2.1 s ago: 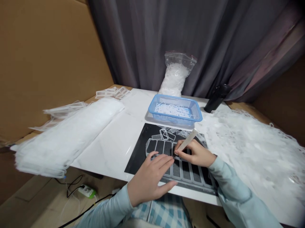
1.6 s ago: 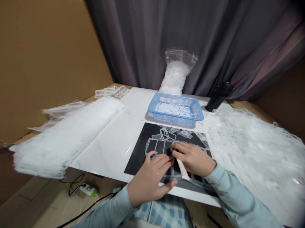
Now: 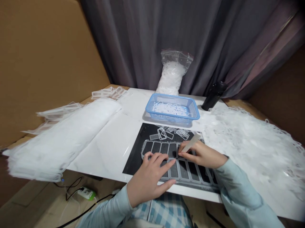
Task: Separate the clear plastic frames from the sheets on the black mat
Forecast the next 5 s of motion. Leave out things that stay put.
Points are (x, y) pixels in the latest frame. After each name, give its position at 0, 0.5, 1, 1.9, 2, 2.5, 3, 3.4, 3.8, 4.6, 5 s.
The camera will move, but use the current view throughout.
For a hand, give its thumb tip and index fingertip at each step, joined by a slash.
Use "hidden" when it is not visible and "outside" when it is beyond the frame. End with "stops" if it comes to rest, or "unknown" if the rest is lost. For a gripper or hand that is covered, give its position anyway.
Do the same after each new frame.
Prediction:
white craft knife: (189, 145) (192, 185) (277, 162) (211, 167) (210, 167) (267, 181) (214, 151) (194, 192) (175, 187) (164, 184) (159, 205)
left hand: (175, 182)/(176, 163) (174, 175)/(177, 161) (172, 172)/(176, 162) (164, 182)/(181, 170) (160, 181)/(181, 170) (154, 183)/(179, 169) (155, 181)/(179, 170) (141, 183)/(150, 180) (139, 184)/(145, 182) (140, 186)/(142, 183) (141, 186)/(142, 186)
right hand: (180, 154)/(181, 159) (187, 166)/(175, 160) (246, 142)/(242, 134) (194, 162)/(189, 158) (193, 162)/(188, 158) (246, 160)/(242, 152) (199, 144)/(196, 141) (170, 178)/(164, 175) (157, 183)/(152, 182) (147, 183)/(141, 182) (144, 187)/(135, 177)

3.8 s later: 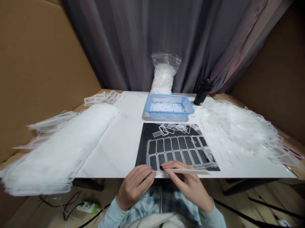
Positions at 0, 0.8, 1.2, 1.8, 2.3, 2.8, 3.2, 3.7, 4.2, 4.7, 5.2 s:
white craft knife: (185, 171) (174, 171) (173, 190) (229, 165) (184, 168) (182, 177) (198, 176) (180, 169) (181, 174) (178, 188) (229, 169)
right hand: (169, 171)/(163, 171) (159, 173)/(154, 173) (157, 178)/(147, 171) (204, 143)/(202, 135) (166, 168)/(162, 169) (163, 172)/(157, 172) (179, 162)/(171, 155) (164, 169)/(160, 170) (164, 171)/(158, 169) (164, 170)/(157, 164) (203, 149)/(200, 142)

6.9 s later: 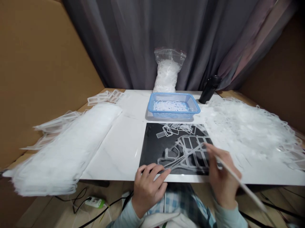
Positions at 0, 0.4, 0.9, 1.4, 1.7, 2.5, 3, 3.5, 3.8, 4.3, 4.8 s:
white craft knife: (236, 178) (249, 170) (208, 173) (208, 186) (208, 192) (236, 171) (221, 176) (214, 195) (225, 183) (286, 182) (231, 178)
left hand: (163, 176)/(171, 171) (163, 176)/(169, 171) (176, 177)/(182, 169) (176, 177)/(181, 171) (175, 176)/(181, 171) (173, 176)/(180, 172) (184, 178)/(190, 172) (184, 179)/(190, 173) (182, 178)/(191, 172) (180, 177)/(191, 172) (168, 172)/(171, 161)
right hand: (207, 155)/(204, 147) (219, 150)/(216, 144) (190, 170)/(185, 169) (187, 175)/(179, 173) (190, 174)/(180, 168) (206, 159)/(201, 155) (198, 171)/(194, 170) (197, 177)/(188, 170) (207, 163)/(199, 155) (254, 149)/(254, 143) (201, 165)/(195, 161)

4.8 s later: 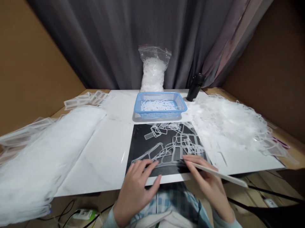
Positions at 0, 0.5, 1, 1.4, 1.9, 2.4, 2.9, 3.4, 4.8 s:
white craft knife: (215, 173) (187, 167) (181, 177) (195, 176) (219, 156) (203, 154) (249, 158) (241, 150) (241, 151)
clear plastic sheet of frames: (173, 153) (168, 151) (167, 153) (166, 153) (165, 153) (163, 154) (168, 153) stops
small bunch of loose plastic frames: (192, 144) (192, 144) (192, 144) (192, 144) (192, 144) (192, 144) (192, 144) (182, 151) (172, 125)
left hand: (157, 175)/(160, 163) (150, 175)/(154, 165) (158, 175)/(161, 166) (157, 173)/(161, 167) (157, 173)/(161, 169) (180, 183)/(185, 176) (180, 157)/(184, 158) (181, 151)/(178, 149) (173, 125)/(172, 119)
right hand: (188, 163)/(183, 160) (169, 165)/(164, 165) (164, 167)/(158, 165) (178, 159)/(171, 154) (194, 144)/(190, 139) (185, 147)/(182, 143) (226, 142)/(221, 141) (221, 141)/(216, 139) (222, 144)/(215, 141)

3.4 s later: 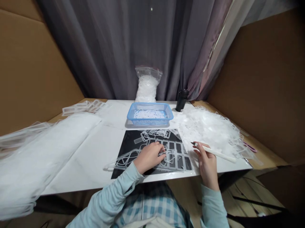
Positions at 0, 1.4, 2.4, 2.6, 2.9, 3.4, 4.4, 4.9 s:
white craft knife: (214, 152) (213, 153) (178, 163) (174, 165) (173, 166) (173, 168) (176, 171) (174, 171)
small bunch of loose plastic frames: (167, 155) (159, 131) (153, 135) stops
left hand: (166, 154)/(164, 153) (160, 131)/(160, 125) (151, 169)/(154, 167) (151, 166)/(151, 167) (152, 166)/(151, 169) (150, 164)/(151, 168) (150, 166)/(151, 170) (150, 167)/(151, 171)
right hand: (199, 145)/(196, 144) (199, 146)/(195, 145) (162, 164)/(160, 166) (160, 167)/(157, 168) (159, 169)/(156, 167) stops

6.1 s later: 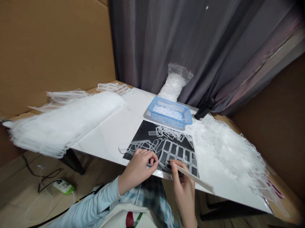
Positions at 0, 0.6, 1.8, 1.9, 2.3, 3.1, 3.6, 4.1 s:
white craft knife: (192, 177) (179, 179) (181, 175) (181, 176) (175, 186) (197, 165) (189, 177) (234, 173)
left hand: (156, 160)/(156, 165) (156, 160)/(155, 165) (157, 175)/(160, 166) (155, 171)/(159, 165) (153, 166)/(159, 165) (159, 169)/(166, 168) stops
right hand: (173, 166)/(168, 164) (165, 169)/(159, 166) (166, 169)/(160, 164) (166, 169)/(160, 165) (167, 169)/(160, 162) (178, 161)/(175, 160) (173, 172)/(167, 170) (215, 151)/(214, 146)

